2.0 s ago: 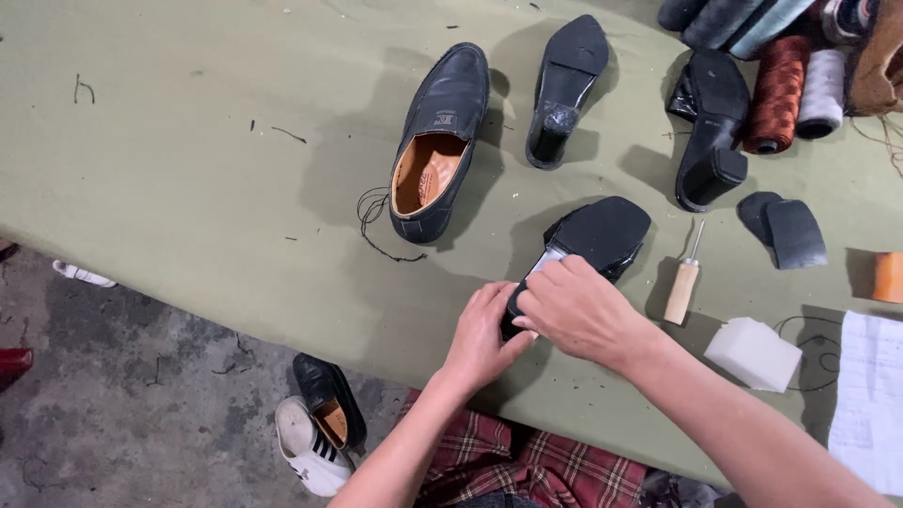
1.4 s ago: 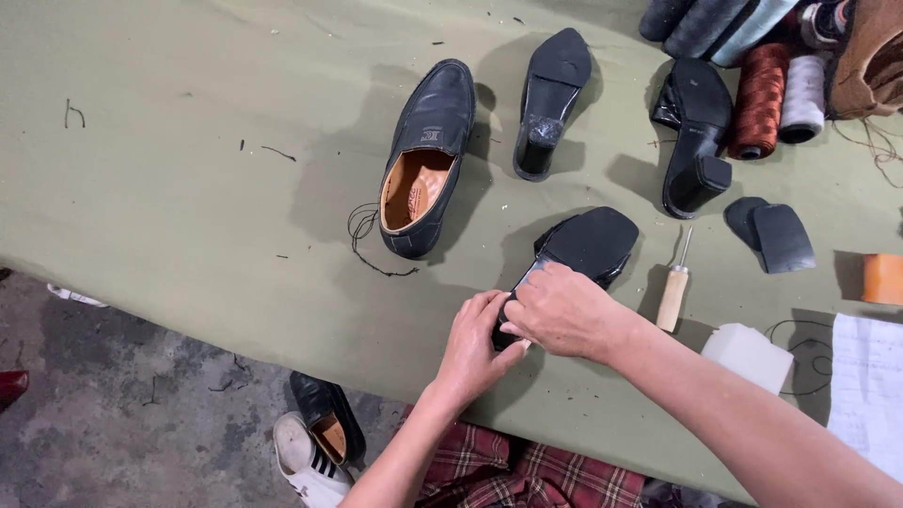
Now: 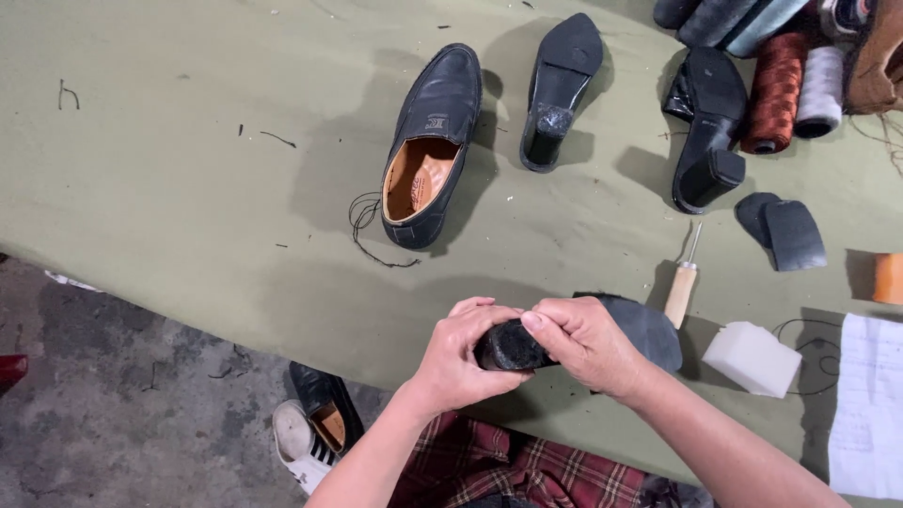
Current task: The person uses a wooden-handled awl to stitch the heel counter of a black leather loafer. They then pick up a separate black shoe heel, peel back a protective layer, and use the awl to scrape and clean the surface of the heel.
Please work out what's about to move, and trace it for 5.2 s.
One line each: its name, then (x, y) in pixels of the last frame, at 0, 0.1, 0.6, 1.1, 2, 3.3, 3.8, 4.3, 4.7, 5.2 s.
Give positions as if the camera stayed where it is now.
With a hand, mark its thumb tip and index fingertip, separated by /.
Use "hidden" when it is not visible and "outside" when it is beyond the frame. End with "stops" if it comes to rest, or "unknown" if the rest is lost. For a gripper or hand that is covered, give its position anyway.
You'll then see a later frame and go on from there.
black square-toed block-heel sandal: (578, 339) (580, 339) (574, 349) (597, 360) (574, 298) (587, 270) stops
left hand: (530, 372)/(525, 319) (530, 370)/(526, 318) (530, 372)/(528, 323) (529, 380)/(529, 328) (536, 345)/(535, 318) (569, 342)/(578, 319) (576, 346)/(579, 311) (570, 345)/(573, 307) (583, 342)/(566, 303) (586, 339)/(595, 324)
right hand: (530, 311)/(554, 350) (530, 311)/(556, 348) (519, 357)/(542, 318) (537, 345)/(533, 341) (546, 343)/(559, 346) (589, 353)/(610, 342) (603, 342)/(604, 343) (602, 329)/(608, 358) (583, 326)/(602, 361) (666, 314)/(660, 355)

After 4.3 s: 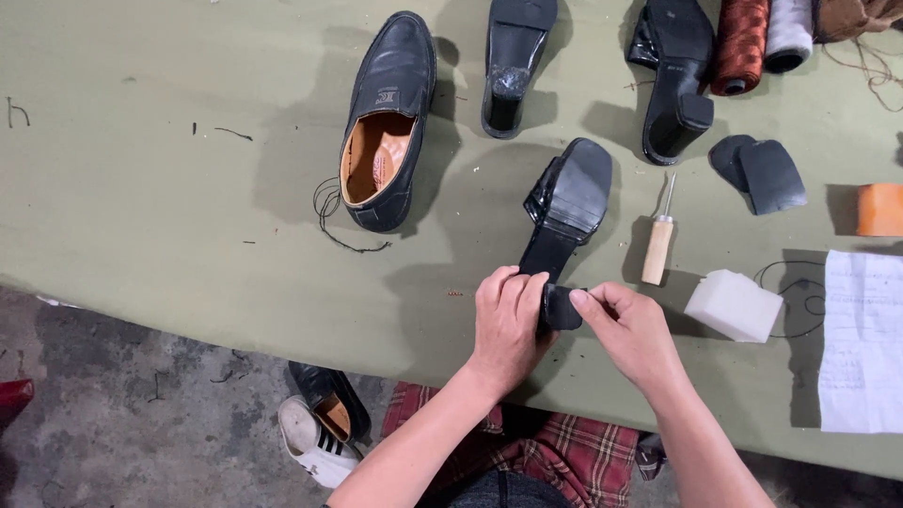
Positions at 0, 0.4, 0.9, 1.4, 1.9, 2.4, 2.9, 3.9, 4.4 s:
wooden-handled awl: (660, 233) (660, 233) (660, 233) (660, 233) (660, 233) (660, 233) (681, 227) (609, 315) (614, 348)
left hand: (548, 314)/(543, 274) (559, 309)/(537, 270) (558, 305)/(565, 288) (567, 316)/(557, 290) (543, 287)/(546, 280) (546, 302)/(542, 280) (538, 295)/(537, 279) (535, 289)/(538, 277) (542, 296)/(543, 277)
right hand: (576, 293)/(585, 322) (558, 292)/(580, 326) (640, 272)/(639, 314) (653, 264)/(658, 248) (603, 292)/(603, 282) (661, 257)/(672, 250) (661, 242)/(680, 214) (608, 327)/(600, 305) (620, 354)/(608, 331)

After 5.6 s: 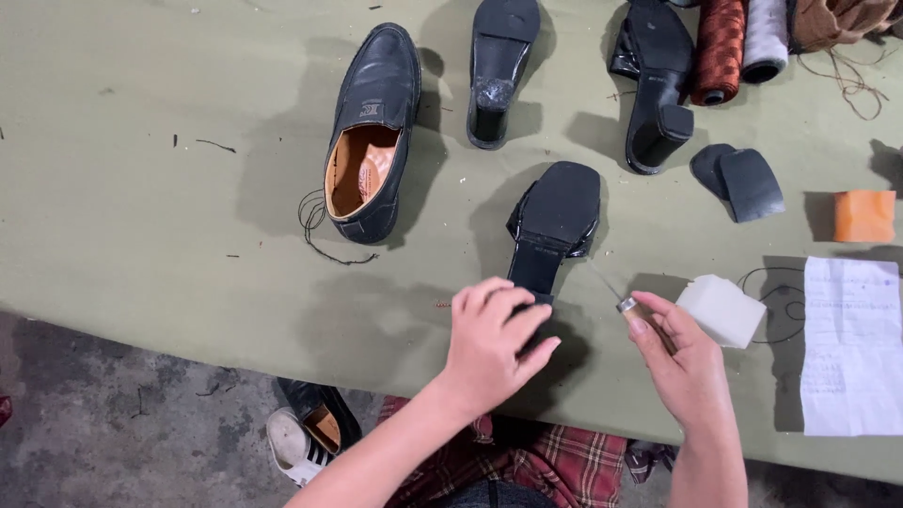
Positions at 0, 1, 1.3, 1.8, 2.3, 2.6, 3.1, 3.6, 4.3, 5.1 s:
wooden-handled awl: (632, 313) (630, 292) (634, 273) (627, 281) (619, 289) stops
left hand: (552, 328)/(543, 309) (511, 237)/(531, 247) (529, 232)/(540, 232) (544, 361)/(547, 300) (530, 314)/(541, 298) stops
right hand: (635, 324)/(631, 300) (629, 305)/(625, 284) (628, 297)/(630, 261) (583, 253)/(605, 215) (525, 230)/(546, 197) (521, 224)/(544, 201) (563, 232)/(572, 219) (594, 226)/(585, 242) (580, 246)/(579, 217) (570, 231)/(561, 212)

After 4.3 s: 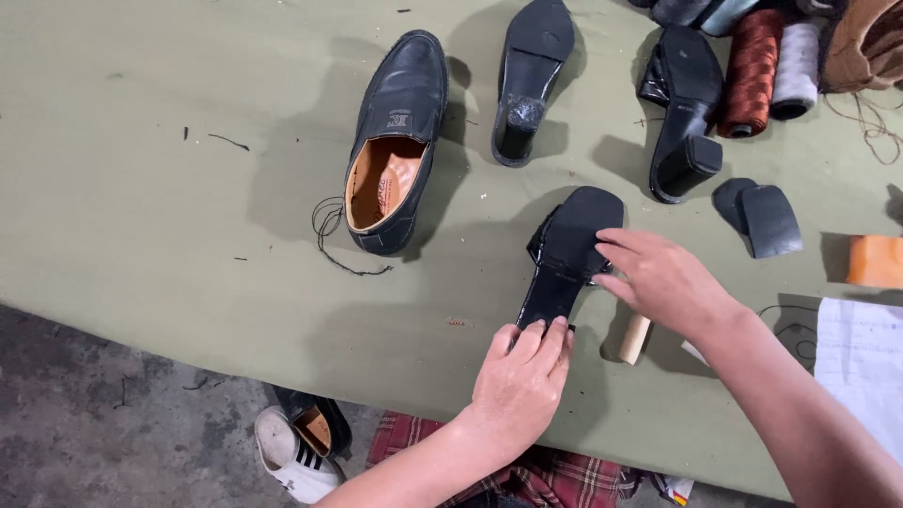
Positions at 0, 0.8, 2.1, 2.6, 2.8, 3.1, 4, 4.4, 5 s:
black square-toed block-heel sandal: (560, 274) (559, 270) (563, 268) (553, 262) (553, 261) (555, 262) (573, 293) stops
black rubber sole pad: (581, 227) (572, 222) (573, 219) (558, 216) (560, 217) (560, 217) (595, 253) stops
left hand: (552, 349)/(567, 335) (551, 346)/(568, 333) (550, 345)/(569, 330) (545, 344)/(564, 328) (542, 343)/(562, 328) (541, 344)/(564, 330) (561, 364)/(569, 352) (561, 359)/(570, 353) (561, 364)/(576, 358)
right hand: (598, 274)/(598, 244) (591, 260)/(583, 241) (582, 264)/(590, 228) (576, 246)/(581, 253) (572, 246)/(585, 249) (586, 234)/(596, 225) (591, 297)/(598, 248) (593, 274)/(610, 279) (627, 229)/(648, 253)

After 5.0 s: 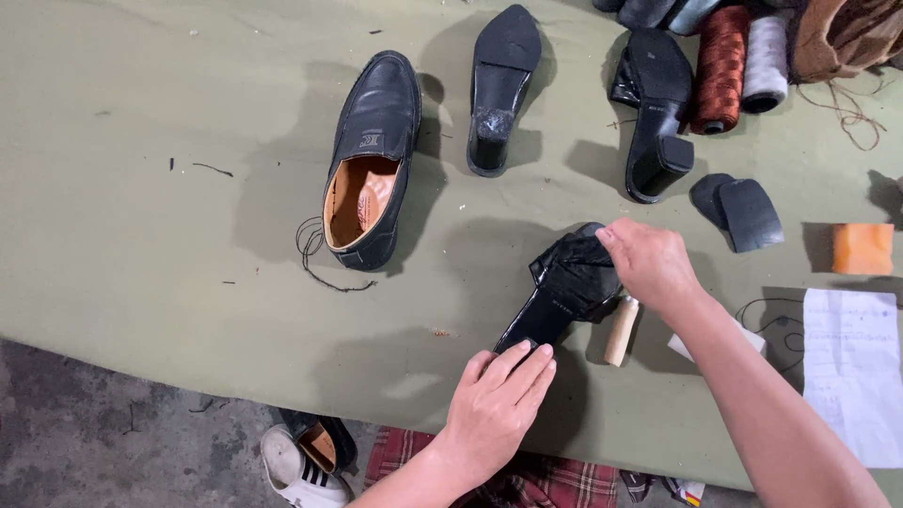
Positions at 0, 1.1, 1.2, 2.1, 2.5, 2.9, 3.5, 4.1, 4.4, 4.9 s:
black rubber sole pad: (583, 251) (598, 209) (599, 210) (597, 212) (581, 229) (580, 231) (570, 239) (584, 183) (619, 149) (617, 180)
right hand: (606, 232)/(628, 254) (642, 202)/(640, 206) (640, 206)/(636, 201) (639, 193)/(631, 218) (610, 228)/(617, 255) (616, 239)/(607, 235) (593, 244)/(592, 234) (612, 155)/(611, 170) (657, 126)/(659, 136) (657, 179)/(657, 204)

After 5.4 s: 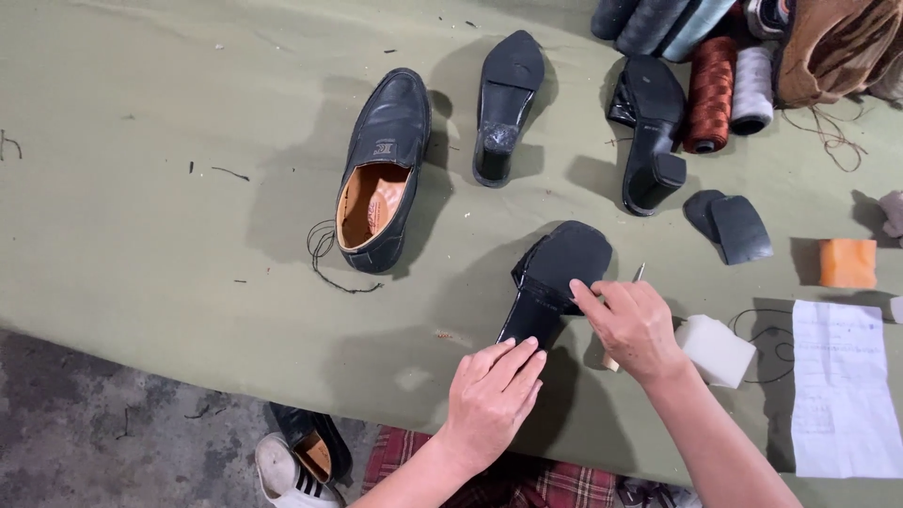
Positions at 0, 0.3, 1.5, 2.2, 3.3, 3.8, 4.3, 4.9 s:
wooden-handled awl: (614, 356) (614, 356) (657, 321) (712, 272) (652, 201) (616, 188) (580, 249) (506, 270)
left hand: (532, 368)/(541, 356) (533, 369)/(542, 356) (545, 299)/(550, 291) (546, 290)/(543, 302) (525, 309)/(531, 302) (506, 328)/(521, 301) (484, 388)/(493, 327) (509, 403)/(510, 355)
right hand: (592, 285)/(576, 289) (599, 283)/(572, 286) (599, 336)/(628, 305) (654, 297)/(663, 280) (602, 232)/(612, 216) (612, 218)/(620, 196) (608, 270)/(608, 258) (604, 268)/(615, 242)

